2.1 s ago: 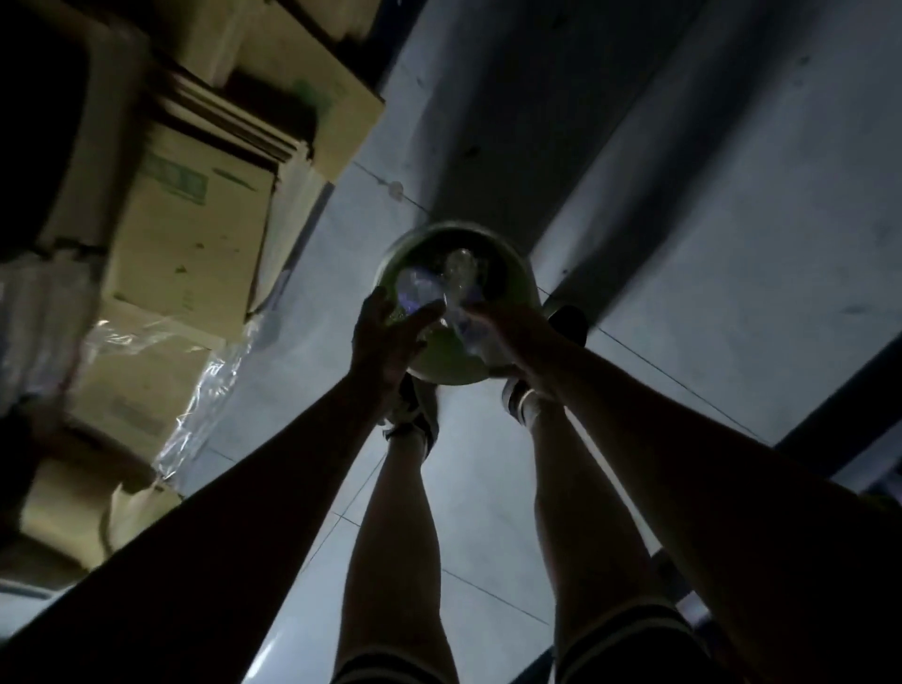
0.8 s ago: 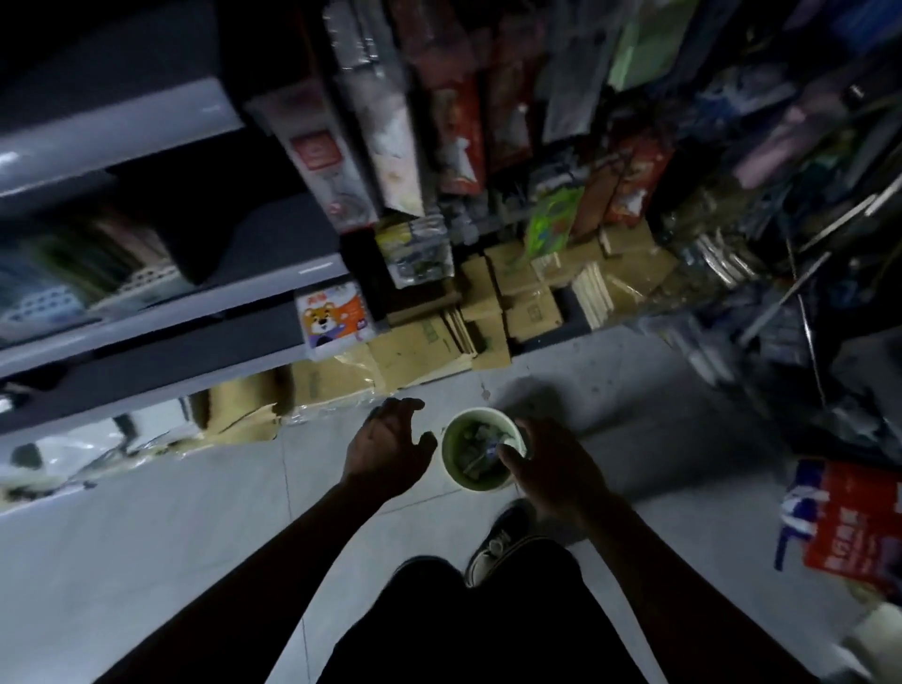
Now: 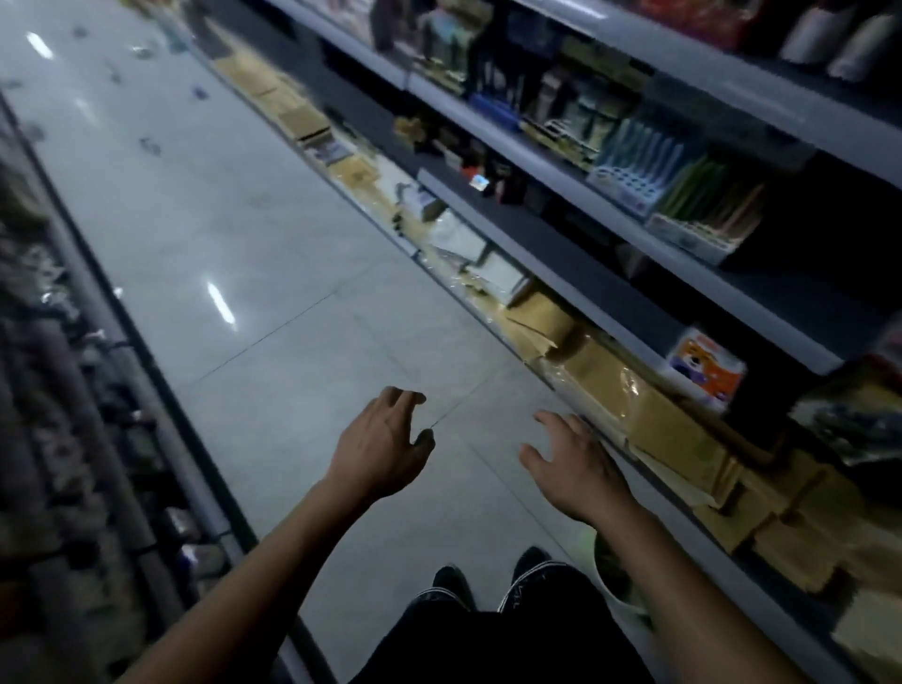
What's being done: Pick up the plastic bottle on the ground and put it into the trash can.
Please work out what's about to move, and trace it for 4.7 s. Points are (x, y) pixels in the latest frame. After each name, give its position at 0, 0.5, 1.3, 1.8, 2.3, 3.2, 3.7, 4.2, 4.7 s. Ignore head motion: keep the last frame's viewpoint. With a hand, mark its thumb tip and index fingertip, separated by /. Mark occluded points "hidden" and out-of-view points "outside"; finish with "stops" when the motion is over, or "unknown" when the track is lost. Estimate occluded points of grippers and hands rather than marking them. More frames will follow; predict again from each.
left hand: (430, 426)/(421, 392) (378, 376)/(364, 355) (170, 313)/(150, 306) (130, 207)/(119, 201) (150, 119)/(139, 119) (21, 53)/(16, 56) outside outside outside
right hand: (522, 440)/(536, 408) (456, 360)/(463, 334) (255, 257)/(258, 244) (224, 180)/(234, 173) (217, 95)/(222, 92) (94, 33)/(100, 32) outside outside outside

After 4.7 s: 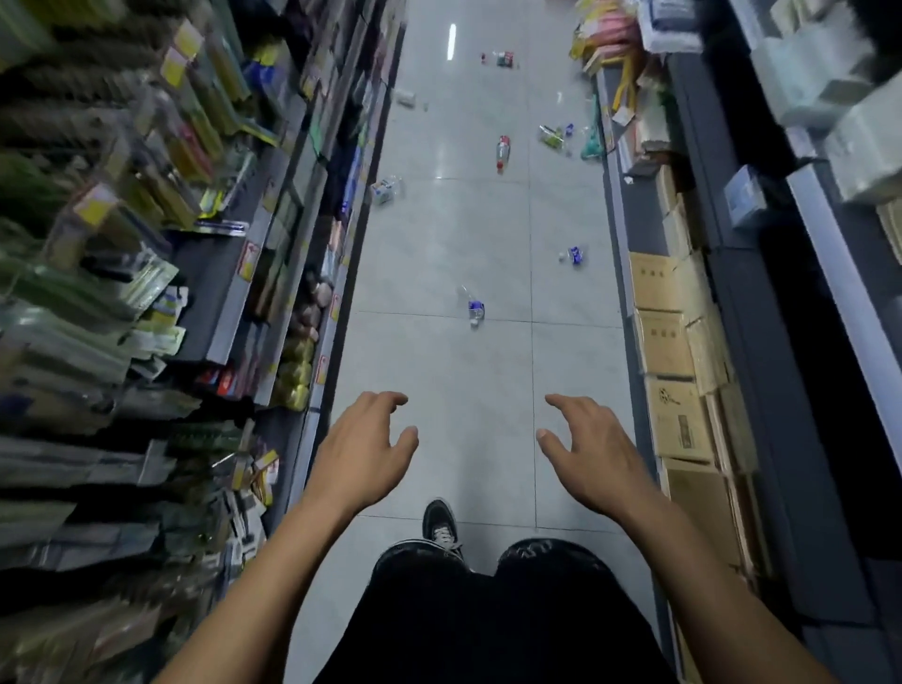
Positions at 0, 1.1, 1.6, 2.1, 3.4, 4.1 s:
small blue-label bottle with white cap: (575, 255) (575, 255) (575, 255) (575, 255) (552, 262) (524, 274)
left hand: (411, 421)/(403, 392) (514, 152)/(503, 146) (516, 99)/(507, 99) (559, 122)/(550, 123) (515, 268)/(508, 265) (490, 293)/(480, 285)
right hand: (543, 425)/(550, 392) (613, 149)/(612, 143) (597, 98)/(598, 98) (615, 136)/(614, 139) (552, 264)/(553, 253) (526, 279)/(518, 263)

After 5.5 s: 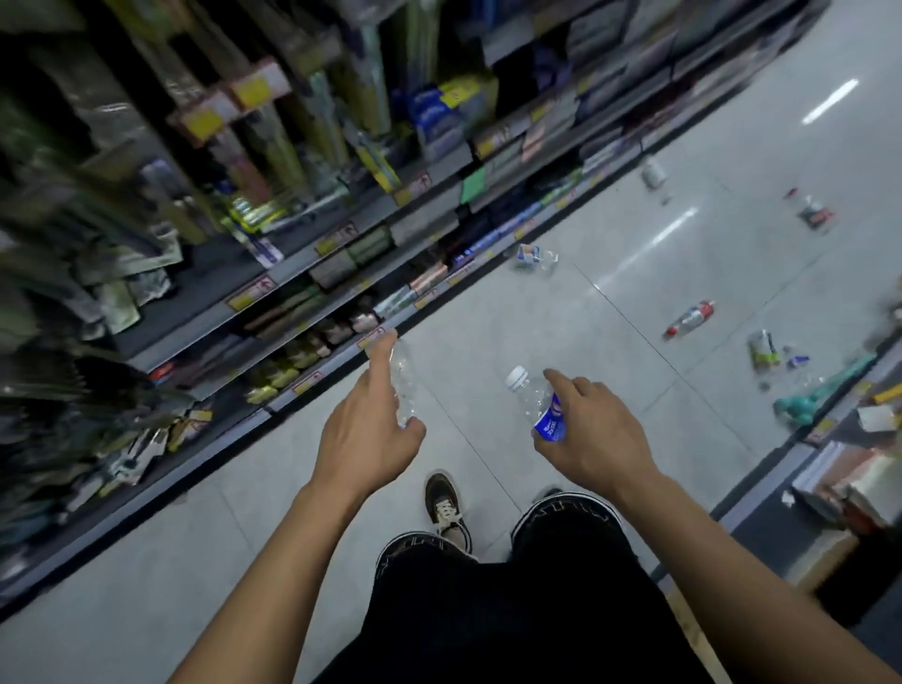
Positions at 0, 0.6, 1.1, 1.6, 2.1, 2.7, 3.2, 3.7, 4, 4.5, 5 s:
small blue-label bottle with white cap: (545, 410) (382, 394) (177, 619) outside outside outside outside outside outside hidden outside
crumpled clear bottle with blue label: (400, 385) (235, 502) outside outside outside outside outside outside hidden hidden hidden
left hand: (414, 417)/(394, 327) (262, 516)/(147, 493) outside outside outside outside unknown
right hand: (536, 430)/(548, 371) (381, 415)/(345, 362) (184, 656)/(124, 629) outside outside outside outside outside outside unknown

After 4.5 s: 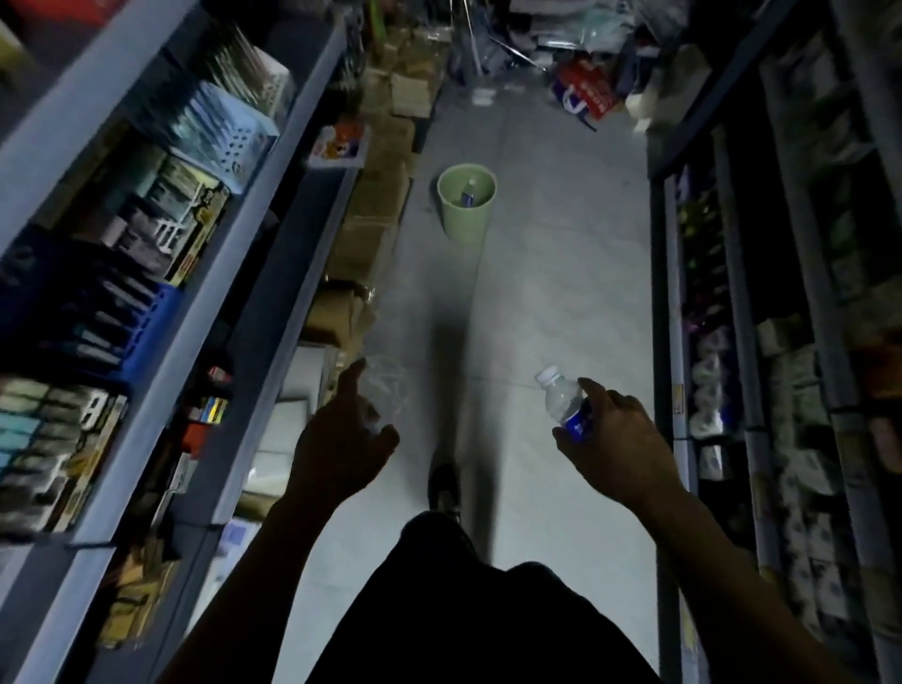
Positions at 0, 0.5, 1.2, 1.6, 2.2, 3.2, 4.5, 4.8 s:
small blue-label bottle with white cap: (571, 410) (605, 302) (614, 132) (571, 62) (584, 16) (475, 137) hidden hidden
crumpled clear bottle with blue label: (379, 395) (470, 200) (504, 96) (468, 45) outside (458, 139) hidden hidden
left hand: (390, 427)/(362, 356) (481, 225)/(464, 171) (518, 118)/(494, 66) (483, 60)/(458, 19) outside (468, 138)/(454, 138) (483, 10)/(464, 13) (487, 14)/(464, 18)
right hand: (556, 437)/(581, 385) (588, 319)/(617, 285) (609, 147)/(623, 119) (567, 73)/(578, 48) (577, 15)/(588, 19) (470, 137)/(481, 142) (514, 0)/(508, 3) outside

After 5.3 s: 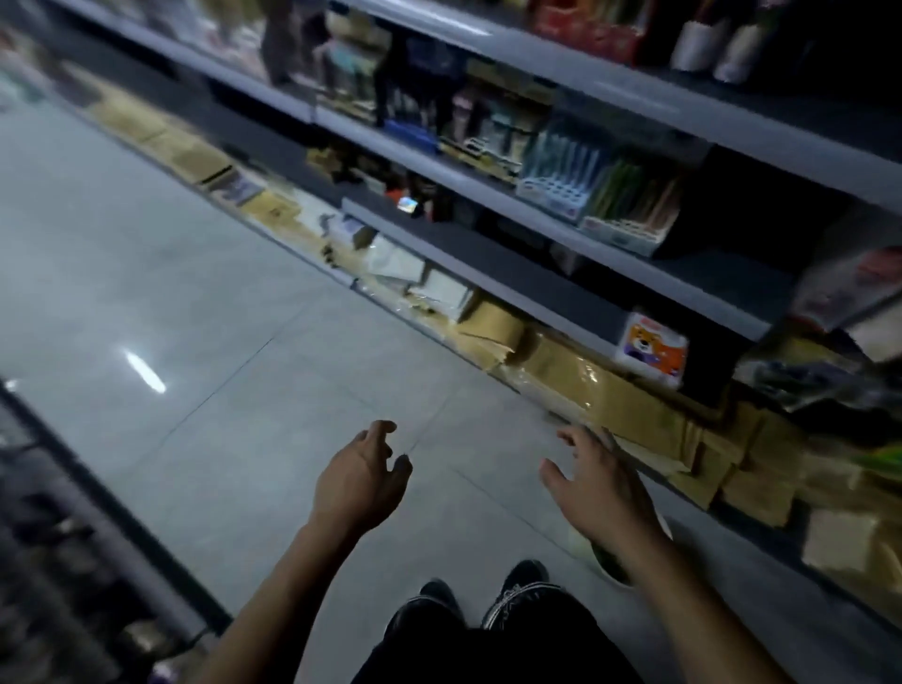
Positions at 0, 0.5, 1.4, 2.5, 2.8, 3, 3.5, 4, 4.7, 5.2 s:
left hand: (406, 451)/(392, 422) (305, 445)/(284, 424) (54, 387)/(33, 385) outside outside outside outside outside outside outside
right hand: (541, 456)/(556, 428) (427, 396)/(431, 370) (163, 297)/(170, 283) (33, 125)/(44, 123) outside outside outside outside outside outside

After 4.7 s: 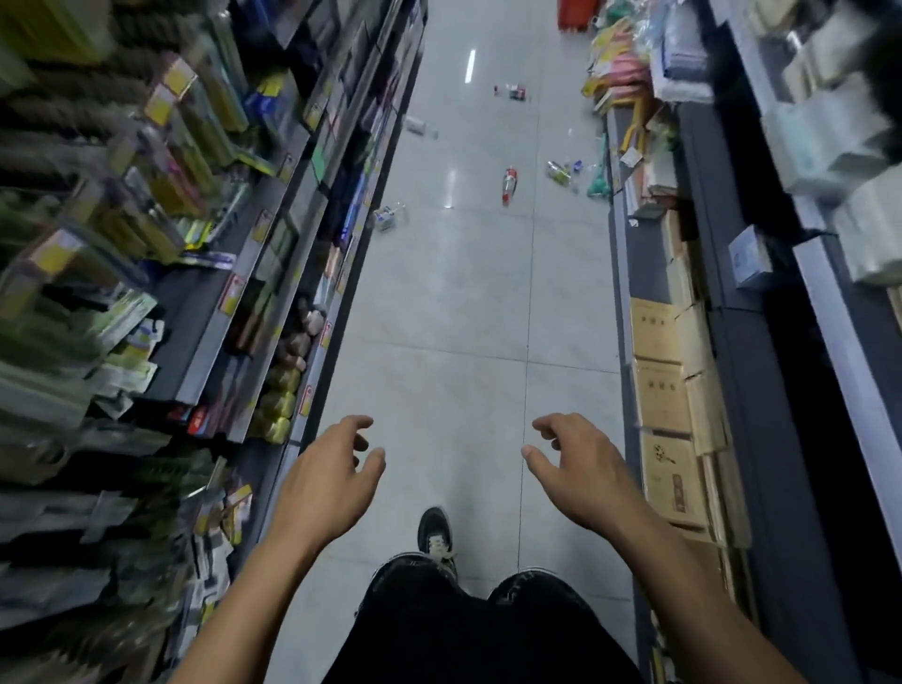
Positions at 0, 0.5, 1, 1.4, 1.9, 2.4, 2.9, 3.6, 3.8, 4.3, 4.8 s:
red-label bottle with red cap: (509, 185) (509, 185) (509, 185) (509, 185) (509, 185) (509, 185) (509, 185) (509, 185) (509, 185) (484, 186) (442, 198)
left hand: (378, 443)/(370, 414) (461, 251)/(456, 234) (483, 145)/(474, 134) (438, 85)/(429, 84) (458, 20)/(455, 21) outside outside (485, 142)/(484, 143) (481, 173)/(480, 173) (461, 181)/(459, 180) (413, 203)/(404, 193)
right hand: (527, 443)/(534, 420) (569, 310)/(574, 303) (581, 157)/(584, 156) (533, 77)/(536, 79) (528, 35)/(534, 42) (543, 4)/(546, 13) outside/(517, 9) (501, 154)/(504, 155) (500, 178)/(505, 171) (484, 187)/(487, 171) (446, 196)/(444, 184)

